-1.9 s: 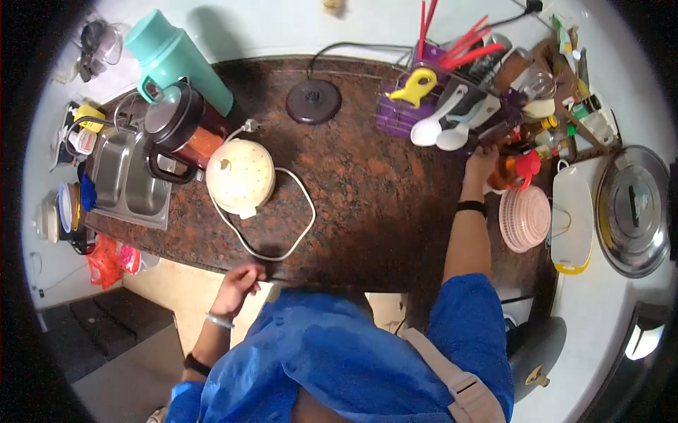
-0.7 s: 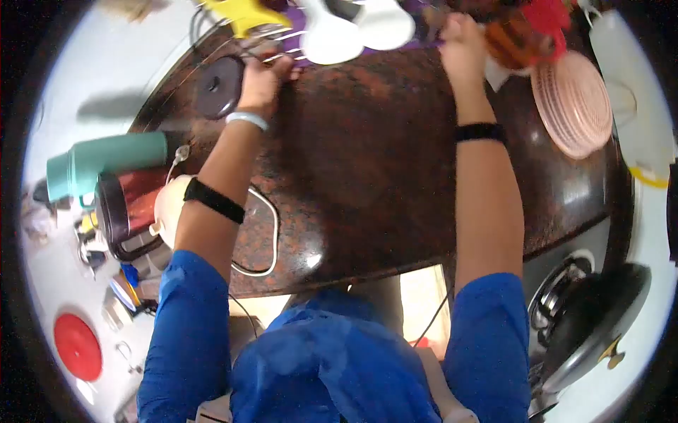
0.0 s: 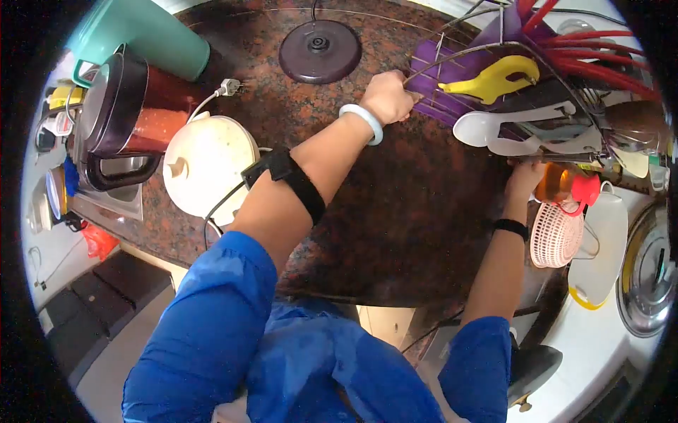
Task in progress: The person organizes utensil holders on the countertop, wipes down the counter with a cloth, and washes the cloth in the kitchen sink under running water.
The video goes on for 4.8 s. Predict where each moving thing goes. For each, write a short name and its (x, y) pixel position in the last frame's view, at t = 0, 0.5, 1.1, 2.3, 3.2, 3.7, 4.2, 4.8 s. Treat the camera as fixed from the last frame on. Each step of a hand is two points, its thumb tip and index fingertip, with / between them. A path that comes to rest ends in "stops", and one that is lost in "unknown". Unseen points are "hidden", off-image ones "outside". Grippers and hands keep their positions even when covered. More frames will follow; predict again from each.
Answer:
purple wire utensil holder: (493, 95) (480, 91) (479, 82) (490, 64) (493, 75) stops
cream electric egg cooker with cord: (210, 167) (210, 167) (210, 167) (210, 167) (210, 167) (189, 193) (362, 121) (334, 25)
round dark kettle base: (320, 51) (320, 51) (320, 51) (320, 51) (320, 51) (320, 51) (320, 51) (260, 38)
left hand: (417, 96)/(406, 91) (413, 109)/(399, 90) (409, 108)/(397, 75) (415, 126)/(393, 74) (258, 312)/(255, 286) (158, 227)/(173, 198) (283, 114)/(295, 95) (250, 73)/(258, 54)
right hand: (531, 150)/(528, 146) (533, 143)/(527, 140) (536, 146)/(529, 141) (529, 134)/(531, 132) (236, 190)/(263, 140) (206, 231)/(224, 173) (380, 164)/(434, 130) (355, 75)/(404, 35)

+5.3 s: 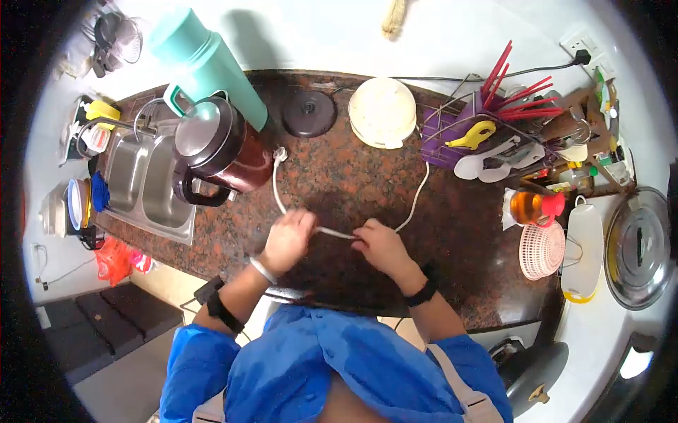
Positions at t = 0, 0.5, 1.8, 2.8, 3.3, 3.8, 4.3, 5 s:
cream electric egg cooker with cord: (382, 112) (382, 112) (393, 128) (384, 119) stops
blue cleaning cloth: (100, 191) (100, 191) (100, 191) (100, 191) (100, 191) (96, 187) (124, 206) (355, 212)
grey scouring pad: hidden hidden hidden hidden (95, 202) (142, 165) (161, 160) (161, 160)
left hand: (311, 229)/(308, 225) outside (394, 129)/(383, 93) (160, 310)/(148, 298) (115, 262)/(108, 254) (99, 201)/(89, 192) (106, 223)/(109, 204) (185, 232)/(188, 199)
right hand: (354, 244)/(356, 231) (458, 20)/outside (368, 198)/(389, 175) (162, 254)/(169, 230) (123, 196)/(113, 194) (116, 184)/(127, 176) (103, 204)/(111, 197) (295, 230)/(310, 217)

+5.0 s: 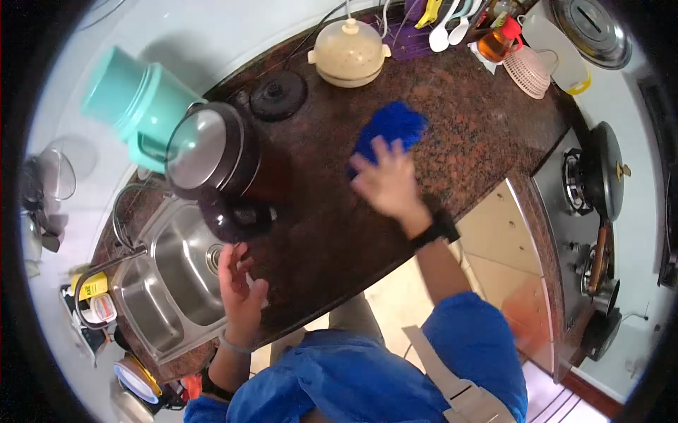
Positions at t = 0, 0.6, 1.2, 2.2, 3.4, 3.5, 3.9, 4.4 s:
dark red electric kettle: (225, 167) (231, 168) (203, 93) (322, 109) (315, 122) stops
blue cleaning cloth: (390, 132) (476, 79) (370, 109) (429, 165) (182, 345) (168, 349) (232, 246) (185, 324)
left hand: (260, 281)/(234, 246) (255, 247)/(233, 237) (211, 223)/(177, 197) (353, 173)/(331, 153) (197, 407)/(187, 404) (187, 403)/(177, 401) (161, 368)/(152, 363) (158, 338)/(160, 329)
right hand: (359, 184)/(360, 164) (460, 86)/(461, 79) (384, 144)/(375, 137) (401, 199)/(402, 180) (193, 372)/(184, 369) (175, 366)/(168, 362) (224, 255)/(221, 246) (166, 328)/(172, 326)

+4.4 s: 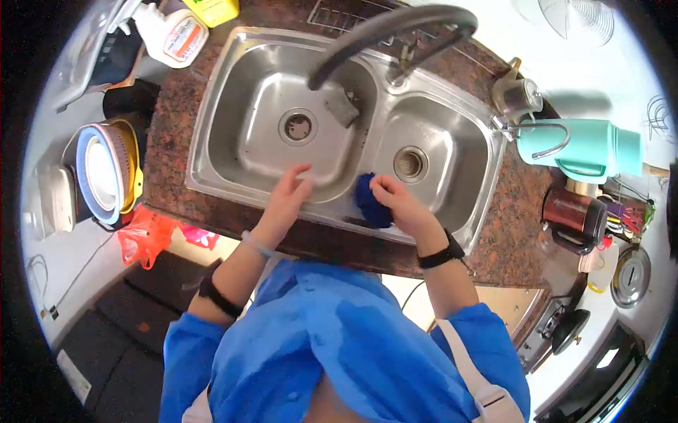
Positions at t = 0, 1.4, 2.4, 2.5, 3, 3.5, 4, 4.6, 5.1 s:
blue cleaning cloth: (371, 201) (334, 113) (325, 140) (326, 144) (267, 123) (287, 117) (274, 136) (294, 77) (317, 90)
left hand: (309, 181)/(310, 168) (340, 92)/(331, 84) (357, 95)/(354, 84) (345, 96)/(354, 79) (294, 78)/(311, 76) (299, 67)/(297, 65) (318, 108)/(327, 100) (304, 73)/(322, 72) (324, 39)/(325, 24)
right hand: (367, 191)/(362, 191) (343, 95)/(343, 86) (347, 116)/(357, 101) (328, 104)/(341, 83) (322, 70)/(324, 58) (332, 92)/(319, 94) (317, 97)/(319, 88) (348, 33)/(331, 34) (332, 100)/(341, 83)

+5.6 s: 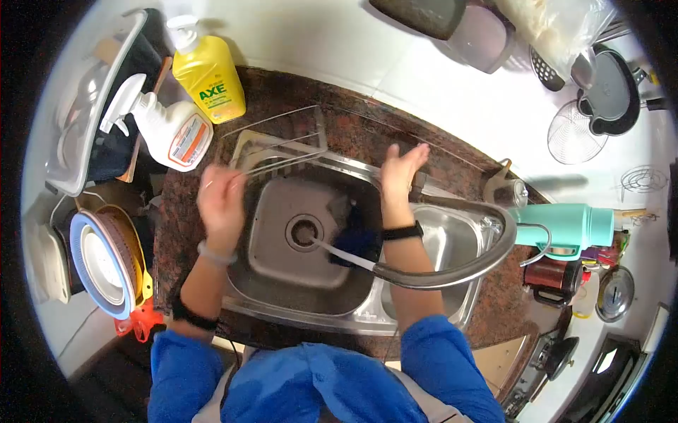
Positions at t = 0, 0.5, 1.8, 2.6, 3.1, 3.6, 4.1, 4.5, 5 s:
blue cleaning cloth: (357, 245) (357, 245) (324, 245) (399, 288) (337, 302) (385, 306) (373, 308) (336, 337) (223, 332)
small wire sponge rack: (278, 143) (213, 190) (348, 123) stops
left hand: (240, 176)/(239, 176) (187, 227)/(190, 230) (324, 230)/(334, 231) (369, 256)/(366, 240) (349, 228)/(354, 226) (378, 254)/(368, 246) (396, 273)/(387, 267) (339, 271)/(340, 249) (234, 277)/(235, 264)
right hand: (392, 149)/(423, 146) (324, 161)/(316, 146) (333, 220)/(339, 213) (446, 307)/(438, 276) (361, 252)/(363, 226) (400, 260)/(391, 241) (385, 256)/(377, 249) (322, 218)/(306, 209) (224, 243)/(210, 248)

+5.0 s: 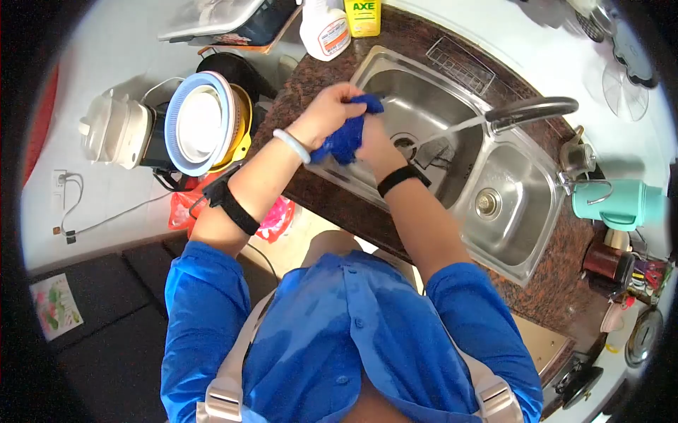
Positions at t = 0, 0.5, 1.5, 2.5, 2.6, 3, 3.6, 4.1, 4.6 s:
blue cleaning cloth: (347, 132) (448, 113) (487, 145) (435, 133) (427, 113) (407, 126) (378, 124) (423, 132) (426, 149)
left hand: (368, 107)/(370, 100) (449, 96)/(450, 95) (505, 88)/(511, 98) (431, 102)/(439, 105) (418, 94)/(429, 101) (412, 114)/(422, 121) (379, 108)/(393, 115) (428, 107)/(440, 117) (455, 121)/(459, 127)
right hand: (356, 98)/(341, 99) (472, 113)/(471, 109) (505, 142)/(512, 133) (445, 108)/(444, 113) (422, 104)/(428, 109) (400, 10)/(406, 4) outside (442, 109)/(436, 110) (449, 116)/(446, 120)

